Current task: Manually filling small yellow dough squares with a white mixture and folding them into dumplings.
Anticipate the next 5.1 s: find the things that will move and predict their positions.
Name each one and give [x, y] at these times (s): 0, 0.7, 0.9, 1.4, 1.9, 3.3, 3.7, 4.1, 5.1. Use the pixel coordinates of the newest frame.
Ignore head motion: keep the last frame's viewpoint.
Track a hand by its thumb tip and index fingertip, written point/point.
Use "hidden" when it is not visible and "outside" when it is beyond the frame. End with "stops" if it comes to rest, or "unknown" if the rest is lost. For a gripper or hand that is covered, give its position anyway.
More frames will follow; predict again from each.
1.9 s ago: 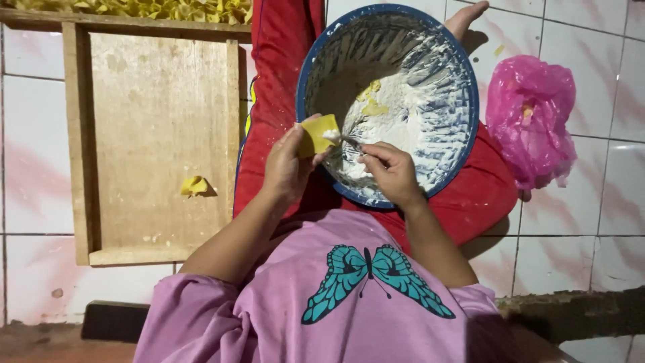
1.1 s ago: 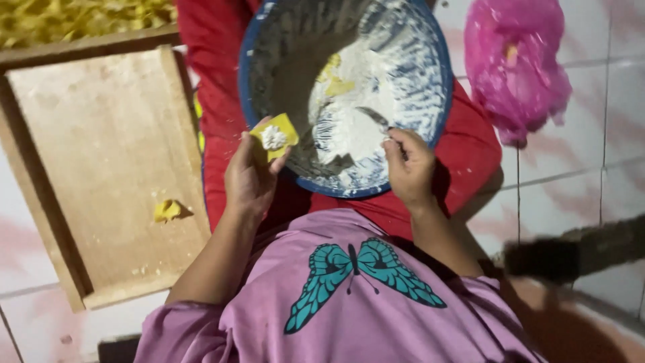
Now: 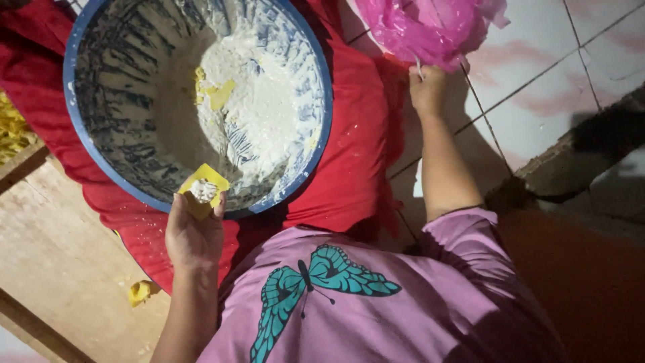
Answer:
metal fork: [419, 69] [416, 68] [413, 74] [370, 119] [233, 179] [216, 192] [224, 186] [223, 191] [246, 209]
yellow dough square with filling: [204, 190] [216, 200] [211, 196] [216, 191] [202, 193] [188, 206] [192, 204] [197, 205] [210, 218]
yellow dough square: hidden hidden hidden [352, 132] [215, 192] [198, 196] [202, 195] [206, 195] hidden
left hand: [178, 195]/[191, 179] [188, 196]/[203, 187] [184, 194]/[201, 180] [185, 195]/[203, 180] [174, 203]/[185, 178] [168, 219]/[171, 189] [199, 223]/[176, 190] [190, 218]/[193, 189] [203, 233]/[205, 197]
right hand: [412, 65]/[416, 84] [423, 74]/[424, 75] [417, 88]/[414, 95] [357, 126]/[365, 120] [216, 198]/[224, 191] [193, 209]/[202, 197] [198, 204]/[208, 191] [193, 208]/[206, 198] [235, 216]/[224, 204]

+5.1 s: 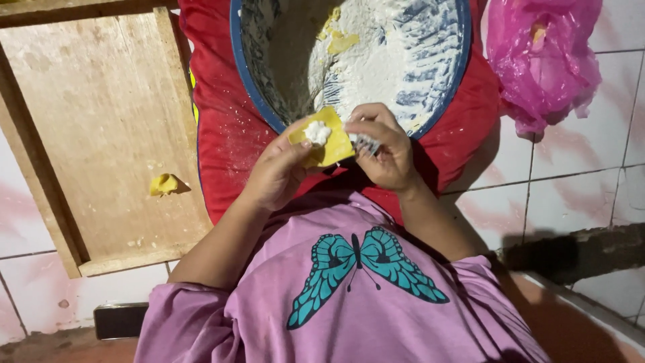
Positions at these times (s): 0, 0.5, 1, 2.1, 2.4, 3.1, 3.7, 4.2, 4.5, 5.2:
metal fork: [365, 143] [372, 150] [392, 151] [382, 148] [367, 144] [352, 123] [337, 113] stops
yellow dough square with filling: [321, 136] [329, 150] [340, 142] [337, 149] [331, 162] [295, 151] [90, 167] [147, 180] [186, 209] [211, 227]
left hand: [307, 146]/[316, 117] [321, 149]/[339, 131] [330, 159]/[322, 131] [333, 157]/[328, 147] [325, 165]/[339, 161] [295, 160]/[289, 157] [87, 168]/[84, 182] [148, 185]/[140, 186] [178, 216]/[174, 212] [211, 235]/[203, 236]
right hand: [352, 144]/[346, 129] [349, 148]/[348, 144] [356, 141]/[357, 143] [343, 144]/[353, 126] [330, 152]/[338, 132] [340, 125]/[342, 111] [339, 115]/[333, 106] [336, 119]/[335, 112] stops

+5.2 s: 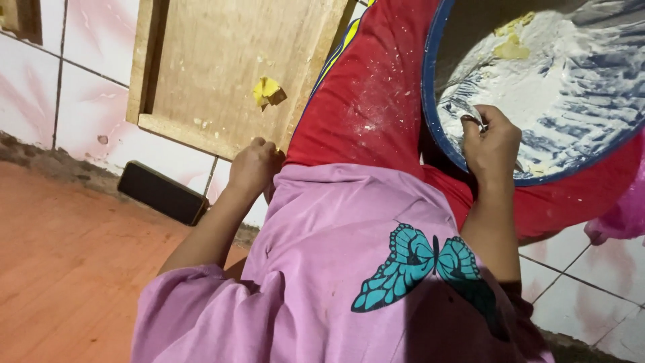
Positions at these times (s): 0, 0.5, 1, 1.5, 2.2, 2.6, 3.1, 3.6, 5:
metal fork: [476, 117] [477, 118] [476, 117] [477, 114] [477, 117] [475, 117] [475, 116] [475, 115] [442, 138]
yellow dough square with filling: [277, 151] [269, 140] [269, 140] [269, 140] [275, 148] [272, 152] [271, 149] stops
folded yellow dumpling: [266, 91] [269, 88] [276, 80] [244, 117] [240, 128] [240, 128] [240, 128] [250, 132] [300, 149]
left hand: [276, 159]/[269, 156] [257, 103]/[271, 82] [273, 89]/[271, 87] [241, 123]/[236, 124] [273, 153]/[267, 149] [272, 162]/[270, 146] [278, 167]/[277, 160] [248, 138]/[245, 137] [437, 141]/[448, 135]
right hand: [468, 121]/[469, 115] [469, 120]/[469, 114] [469, 118]/[471, 111] [468, 119]/[469, 111] [468, 121]/[470, 113] [467, 121]/[469, 112] [467, 119]/[469, 112] [466, 117]/[469, 109] [447, 148]/[443, 136]

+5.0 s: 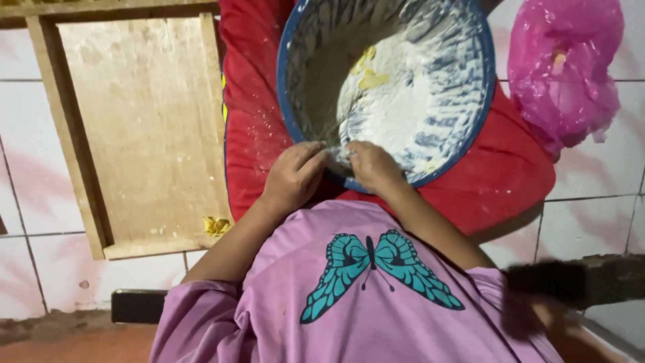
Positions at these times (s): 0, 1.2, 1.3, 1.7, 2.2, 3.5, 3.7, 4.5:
metal fork: [338, 153] [348, 147] [354, 148] [357, 145] [358, 145] [360, 138] [364, 138] [366, 140]
pink plastic bag: [563, 69] [563, 69] [563, 69] [563, 69] [547, 126] [567, 178] [575, 160] [547, 42]
left hand: [325, 162]/[328, 153] [366, 164]/[349, 170] [368, 163]/[344, 172] [371, 161]/[345, 169] [373, 163]/[354, 166] [375, 159]/[367, 157] stops
right hand: [354, 156]/[348, 148] [562, 125]/[573, 118] [544, 135]/[545, 126] [504, 113]/[563, 97] [471, 185]/[481, 173] [516, 175]/[518, 160] [514, 165]/[515, 155] [512, 117]/[516, 124]

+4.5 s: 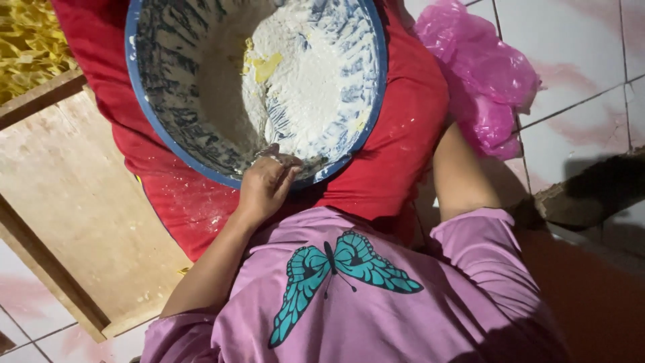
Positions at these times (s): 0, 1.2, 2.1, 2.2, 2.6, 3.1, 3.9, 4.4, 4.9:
metal fork: [277, 157] [170, 167] [167, 184] [172, 190] [180, 190] [298, 92] [282, 104] [244, 128] [226, 181]
yellow dough square: hidden [320, 126] [164, 215] [177, 217] [189, 215] [176, 217] [146, 223] [180, 180] [198, 186]
yellow dough scrap: hidden hidden [143, 258] [152, 252] [168, 252] [153, 255] stops
left hand: [297, 170]/[288, 171] [226, 181]/[234, 190] [201, 224]/[201, 225] [203, 230]/[208, 232] [201, 214]/[194, 200] [181, 223]/[173, 224] [137, 227]/[131, 216] [178, 192]/[175, 183] [171, 192]/[192, 179]
right hand: [439, 64]/[446, 70] [310, 128]/[302, 117] [165, 209]/[156, 198] [175, 197]/[176, 201] [182, 194]/[185, 198] [311, 91]/[311, 92] [291, 101]/[289, 104] [264, 132]/[256, 128] [243, 180]/[230, 177]

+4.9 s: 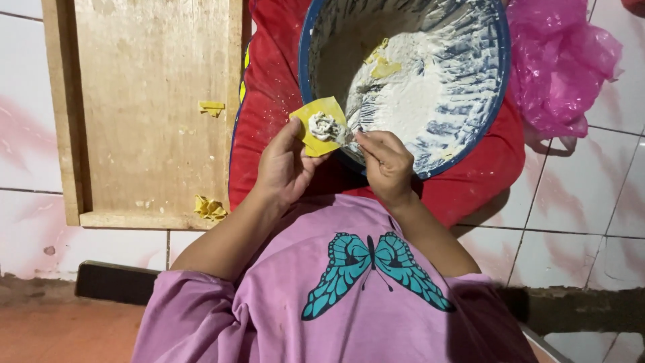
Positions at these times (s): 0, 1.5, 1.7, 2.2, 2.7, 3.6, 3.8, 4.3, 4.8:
metal fork: [346, 136] [361, 156] [355, 167] [360, 149] [382, 134] [364, 155] [371, 142] [385, 132] [375, 130]
yellow dough square: [321, 126] [333, 151] [334, 154] [327, 155] [341, 157] [340, 158] [341, 170] [238, 142] [167, 189]
left hand: [298, 118]/[315, 118] [333, 149]/[339, 138] [335, 154]/[335, 142] [328, 151]/[331, 143] [335, 156]/[333, 145] [339, 162]/[331, 144] [347, 179]/[353, 161] [241, 150]/[234, 153] [169, 191]/[164, 193]
right hand: [358, 143]/[355, 134] [343, 149]/[340, 143] [336, 159]/[335, 148] [348, 145]/[343, 135] [356, 151]/[353, 146] [353, 154]/[351, 147] [351, 153]/[352, 142] [380, 131]/[379, 119] [372, 128]/[371, 120]

